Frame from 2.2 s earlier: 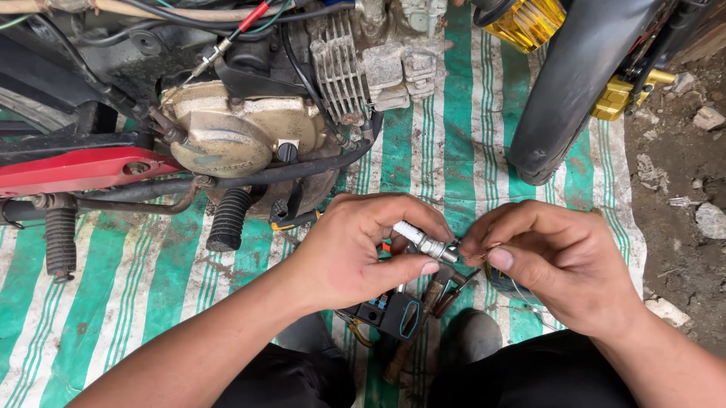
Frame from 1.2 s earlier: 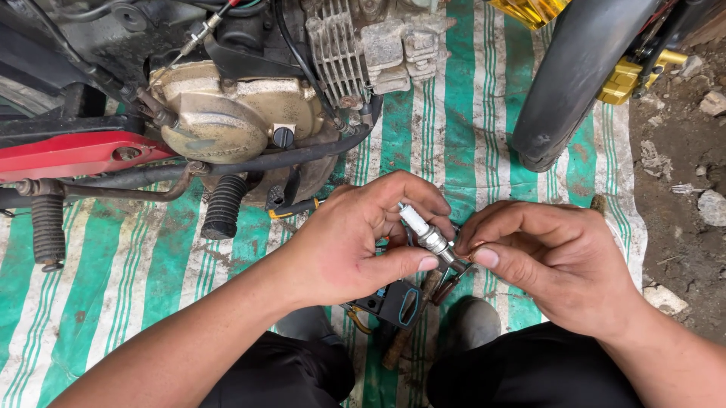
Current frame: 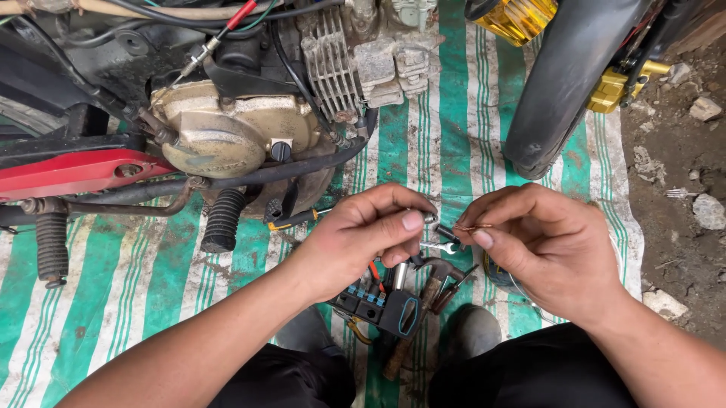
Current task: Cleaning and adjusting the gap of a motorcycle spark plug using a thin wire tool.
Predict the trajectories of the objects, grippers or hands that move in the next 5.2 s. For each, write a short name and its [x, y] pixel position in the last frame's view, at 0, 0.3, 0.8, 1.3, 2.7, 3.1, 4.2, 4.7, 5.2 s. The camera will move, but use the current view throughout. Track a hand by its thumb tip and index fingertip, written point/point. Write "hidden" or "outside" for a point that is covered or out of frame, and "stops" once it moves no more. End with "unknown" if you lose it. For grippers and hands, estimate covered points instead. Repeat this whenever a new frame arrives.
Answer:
white and silver spark plug: [427, 218] [420, 236] [413, 241] [414, 246] [416, 254] stops
thin wire: [483, 226] [483, 245] [478, 255] [465, 261] [462, 267] [463, 260] [467, 259] [464, 263] [462, 263]
left hand: [412, 218]/[431, 216] [421, 246]/[434, 237] [424, 261]/[430, 241] [425, 266]/[426, 250] [424, 276]/[426, 254] [425, 272]/[426, 251] [423, 275]/[423, 252] [423, 277]/[419, 256] [420, 277]/[419, 257]
right hand: [481, 245]/[487, 233] [479, 263]/[487, 251] [475, 271]/[482, 262] [472, 276]/[480, 266] [469, 279]/[475, 268] stops

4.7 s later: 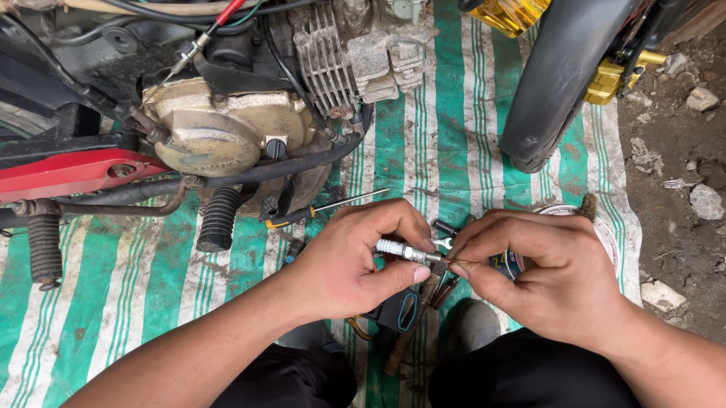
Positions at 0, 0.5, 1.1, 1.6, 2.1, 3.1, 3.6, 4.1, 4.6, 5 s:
white and silver spark plug: [408, 252] [407, 251] [405, 253] [402, 249] [408, 248] [411, 246] [412, 244] [416, 245] [429, 249] [426, 250]
left hand: [419, 275]/[415, 254] [417, 276]/[415, 255] [414, 277]/[409, 256] [412, 272]/[413, 259] [417, 274]/[417, 248] [426, 266]/[423, 245] [427, 258]/[424, 242] [425, 248]/[419, 245] [426, 237]/[417, 244] [426, 235]/[417, 244]

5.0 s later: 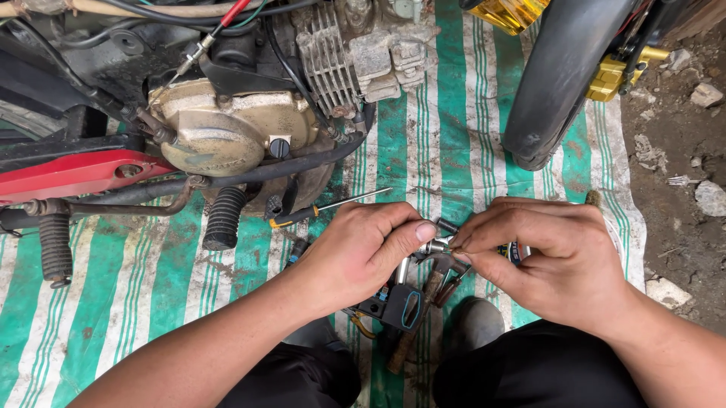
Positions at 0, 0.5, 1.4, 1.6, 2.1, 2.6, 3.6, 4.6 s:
white and silver spark plug: [429, 244] [427, 246] [413, 235] [412, 234] [421, 231] stops
thin wire: [458, 249] [458, 255] [462, 242] [462, 242] [462, 245] [463, 243] [464, 236] [461, 237]
left hand: [428, 229]/[420, 238] [428, 226]/[417, 243] [429, 243]/[424, 239] [431, 244]/[423, 241] [432, 246]/[429, 227] [431, 244]/[428, 230] [429, 251]/[426, 230] [426, 248]/[425, 227]

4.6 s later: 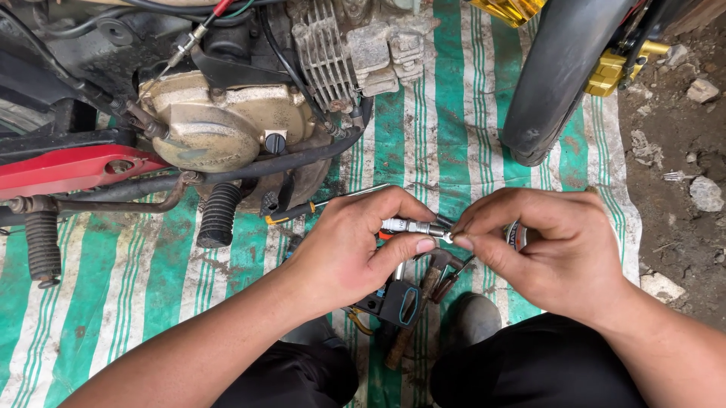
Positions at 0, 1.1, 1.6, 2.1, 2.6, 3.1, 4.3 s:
white and silver spark plug: [414, 227] [405, 214] [391, 209] [391, 236] [378, 219] [386, 236] [399, 227]
thin wire: [458, 233] [478, 213] [467, 243] [454, 252] [454, 242] [468, 231] [476, 226]
left hand: [423, 245]/[422, 223] [415, 233]/[416, 207] [405, 225]/[417, 203] [434, 251]/[434, 248] [412, 232]/[411, 222] [428, 251]/[429, 220] [418, 242]/[418, 224]
right hand: [466, 245]/[474, 239] [483, 228]/[493, 216] [481, 253]/[488, 251] [466, 261]/[468, 262] [471, 259]/[477, 258] [471, 243]/[478, 235] [482, 244]/[492, 230]

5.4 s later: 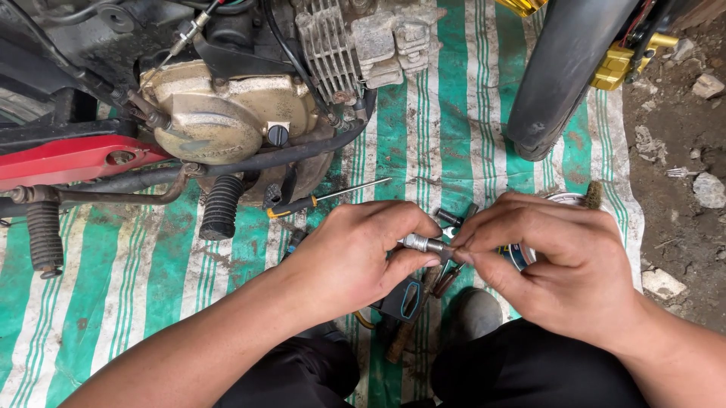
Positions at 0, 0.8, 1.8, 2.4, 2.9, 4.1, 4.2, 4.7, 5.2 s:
white and silver spark plug: [420, 243] [429, 245] [436, 247] [428, 243] [432, 247] [422, 239] [424, 241] [416, 235] [394, 233]
left hand: [429, 260]/[425, 237] [428, 259]/[431, 239] [435, 262]/[441, 243] [439, 265]/[439, 232] [435, 261]/[436, 246] [420, 252]/[430, 238] [423, 254]/[431, 240] [419, 255]/[432, 233] [435, 253]/[439, 245]
right hand: [468, 261]/[475, 252] [463, 256]/[468, 250] [467, 257]/[477, 251] [472, 257]/[482, 254] [470, 262]/[477, 258] [475, 255]/[485, 248] [475, 253]/[485, 247] [485, 255]/[496, 245] [464, 263]/[468, 262]

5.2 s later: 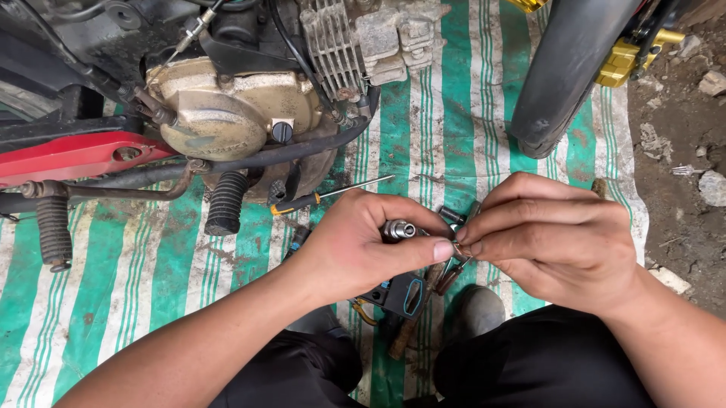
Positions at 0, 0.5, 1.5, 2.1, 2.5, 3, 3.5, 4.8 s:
white and silver spark plug: [398, 230] [386, 215] [411, 229] [383, 221] [379, 207] [411, 224] [417, 229] [393, 207]
thin wire: [461, 248] [462, 238] [460, 215] [450, 215] [457, 212] [455, 228] [455, 232] [440, 247]
left hand: [440, 250]/[443, 242] [418, 229]/[420, 216] [428, 247]/[433, 214] [420, 229]/[424, 223] [408, 231]/[416, 204] [420, 251]/[427, 221] [420, 249]/[430, 218] [398, 228]/[406, 204]
right hand: [469, 259]/[472, 258] [479, 251]/[486, 251] [470, 226]/[470, 211] [461, 223]/[461, 215] [471, 220]/[468, 210] [471, 234]/[462, 227] [466, 239]/[458, 234] [454, 251]/[450, 246]

